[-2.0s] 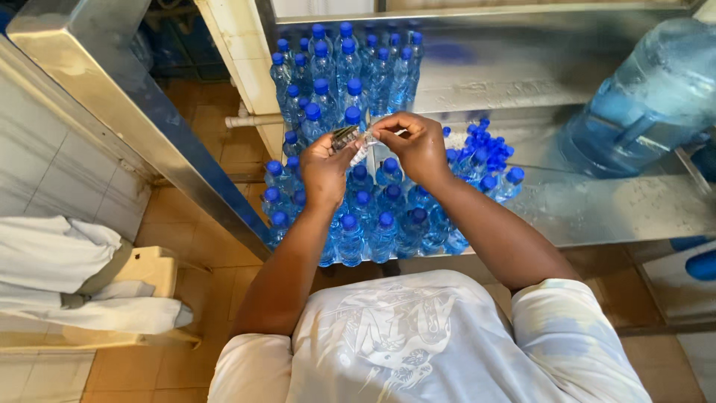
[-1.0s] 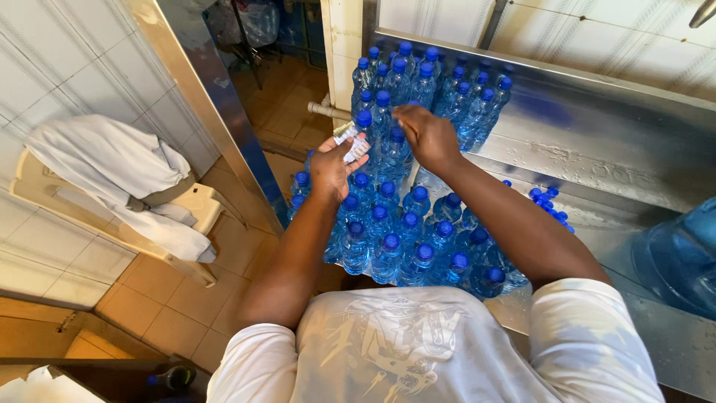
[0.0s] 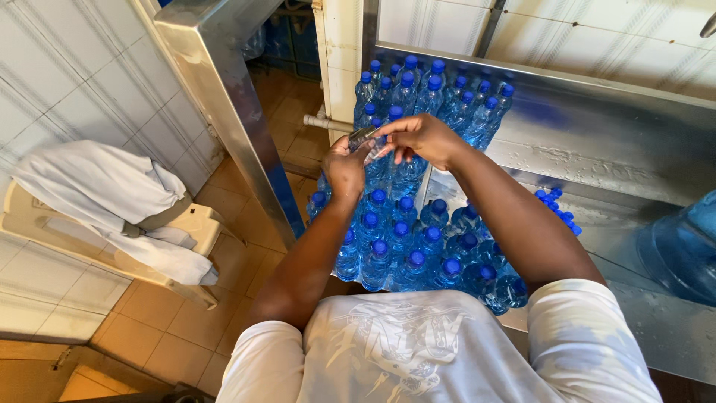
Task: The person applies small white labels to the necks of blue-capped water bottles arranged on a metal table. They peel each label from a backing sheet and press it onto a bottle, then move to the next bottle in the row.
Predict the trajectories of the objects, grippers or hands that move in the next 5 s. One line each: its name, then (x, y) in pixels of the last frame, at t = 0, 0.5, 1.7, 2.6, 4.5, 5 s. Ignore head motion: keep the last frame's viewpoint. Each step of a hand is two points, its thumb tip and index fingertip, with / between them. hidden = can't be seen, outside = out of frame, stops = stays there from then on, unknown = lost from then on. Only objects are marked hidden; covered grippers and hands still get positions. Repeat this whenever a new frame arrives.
stack of clear printed seal labels: (364, 140) (345, 143) (361, 131) (359, 136) (435, 179) (454, 174)
left hand: (375, 141)/(371, 134) (356, 136)/(350, 135) (369, 135)/(366, 129) (367, 134)/(362, 130) (444, 179)/(428, 172) (465, 176)/(444, 161)
right hand: (388, 141)/(377, 135) (374, 129)/(375, 122) (374, 133)/(375, 128) (387, 100)/(381, 94) unknown

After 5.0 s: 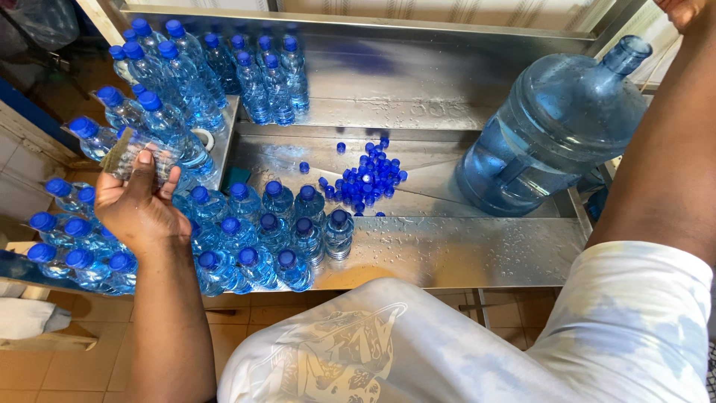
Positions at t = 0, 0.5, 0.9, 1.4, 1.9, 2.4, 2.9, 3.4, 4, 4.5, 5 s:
stack of clear printed seal labels: (139, 158) (106, 172) (142, 175) (61, 204) (55, 207) (3, 212) outside outside outside outside (71, 92)
single clear seal label: hidden hidden hidden hidden (87, 211) (134, 92) hidden hidden hidden hidden hidden
left hand: (146, 158)/(125, 145) (121, 169)/(104, 165) (160, 175)/(148, 169) (89, 207)/(81, 194) (73, 211)/(64, 199) (28, 213)/(26, 206) outside outside outside (12, 53)/(21, 50) (61, 99)/(73, 100)

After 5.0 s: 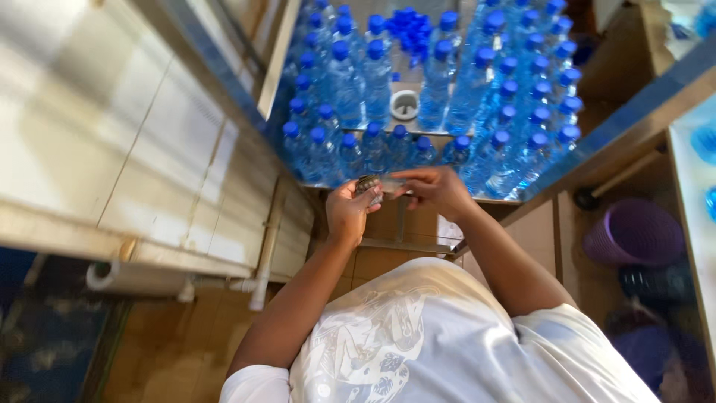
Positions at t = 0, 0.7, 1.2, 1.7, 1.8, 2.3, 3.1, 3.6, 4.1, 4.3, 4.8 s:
stack of clear printed seal labels: (368, 186) (401, 137) (398, 129) (402, 135) (403, 134) (395, 139) (377, 125) (381, 124) (378, 118) (370, 121) (354, 111)
left hand: (380, 190)/(375, 186) (411, 145)/(409, 140) (408, 135)/(408, 131) (414, 137)/(414, 136) (414, 138)/(413, 136) (408, 138)/(406, 138) (382, 123)/(385, 124) (389, 121)/(387, 123) (386, 127)/(381, 132) (381, 127)/(379, 127) (364, 111)/(363, 113)
right hand: (410, 187)/(400, 178) (454, 154)/(460, 142) (455, 148)/(456, 129) (405, 143)/(414, 135) (408, 141)/(413, 134) (413, 149)/(412, 138) (405, 152)/(408, 127) (388, 123)/(393, 112) (389, 129)/(392, 123) (384, 128)/(389, 123) (394, 132)/(393, 123)

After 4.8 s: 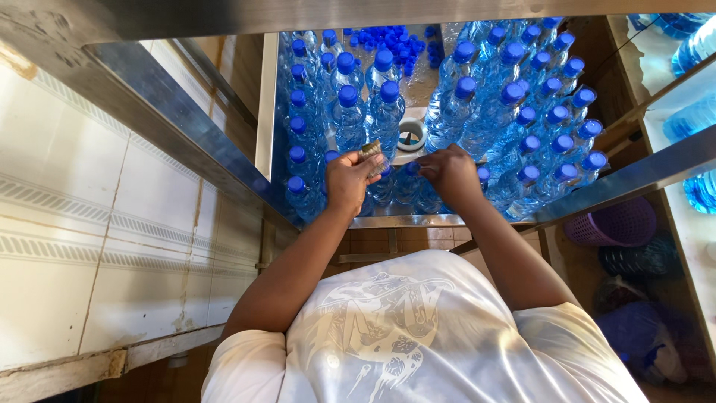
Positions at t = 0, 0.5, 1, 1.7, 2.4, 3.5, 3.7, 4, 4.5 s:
stack of clear printed seal labels: (371, 154) (363, 154) (383, 164) (352, 158) (343, 160) (317, 177) (313, 184) (304, 192) (332, 186)
left hand: (385, 155)/(380, 155) (369, 157)/(368, 155) (394, 169)/(390, 165) (360, 159)/(357, 159) (346, 163)/(346, 161) (327, 180)/(323, 177) (321, 186)/(317, 185) (315, 192)/(311, 193) (338, 188)/(336, 191)
right hand: (415, 171)/(413, 162) (419, 191)/(401, 168) (392, 169)/(390, 159) (395, 173)/(391, 162) (383, 181)/(373, 157) (370, 185)/(364, 178) (358, 184)/(352, 178) (372, 194)/(352, 184) (340, 186)/(338, 182)

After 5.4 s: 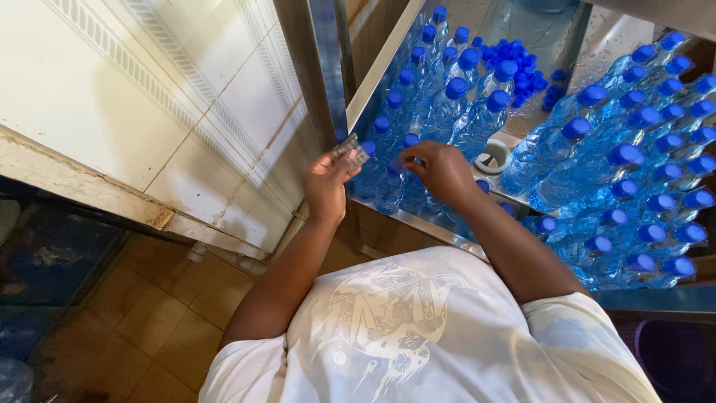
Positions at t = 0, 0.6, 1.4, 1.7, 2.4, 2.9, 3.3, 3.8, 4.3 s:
stack of clear printed seal labels: (350, 153) (385, 153) (388, 143) (385, 140) (380, 148) (368, 163) (294, 125) (366, 79) (370, 91)
left hand: (356, 158)/(354, 154) (392, 159)/(390, 158) (390, 155)/(389, 151) (388, 149)/(388, 147) (389, 152)/(390, 148) (375, 167)/(375, 168) (297, 133)/(297, 133) (353, 75)/(353, 74) (356, 91)/(362, 96)
right hand: (405, 168)/(402, 160) (397, 163)/(403, 144) (421, 157)/(410, 143) (411, 145)/(410, 134) (389, 150)/(390, 139) (386, 173)/(376, 166) (375, 153)/(370, 145) (356, 188)/(359, 153) (370, 93)/(372, 88)

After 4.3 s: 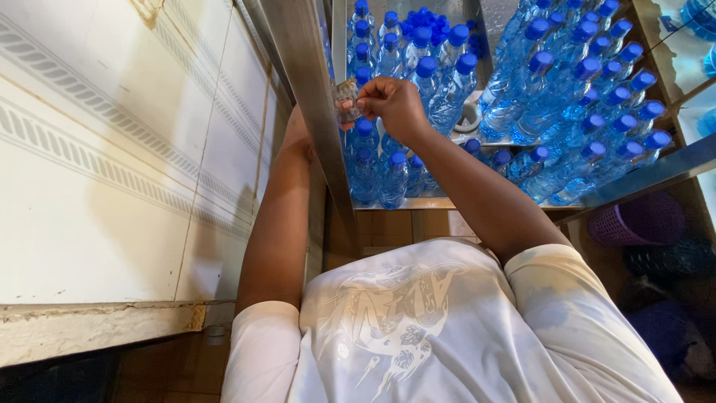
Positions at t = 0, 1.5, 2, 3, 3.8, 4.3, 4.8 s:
stack of clear printed seal labels: (348, 100) (345, 86) (352, 97) (346, 84) (350, 88) (343, 85) hidden
left hand: (330, 106)/(338, 107) (351, 89)/(346, 87) (339, 76)/(357, 77) (322, 83)/(330, 92) (358, 84)/(339, 84) (324, 85)/(332, 95) (312, 75)/(322, 87)
right hand: (353, 101)/(352, 95) (363, 148)/(356, 124) (357, 89)/(355, 91) (356, 94)/(358, 88) (348, 84)/(352, 84) (353, 84)/(348, 84) (362, 63)/(358, 65)

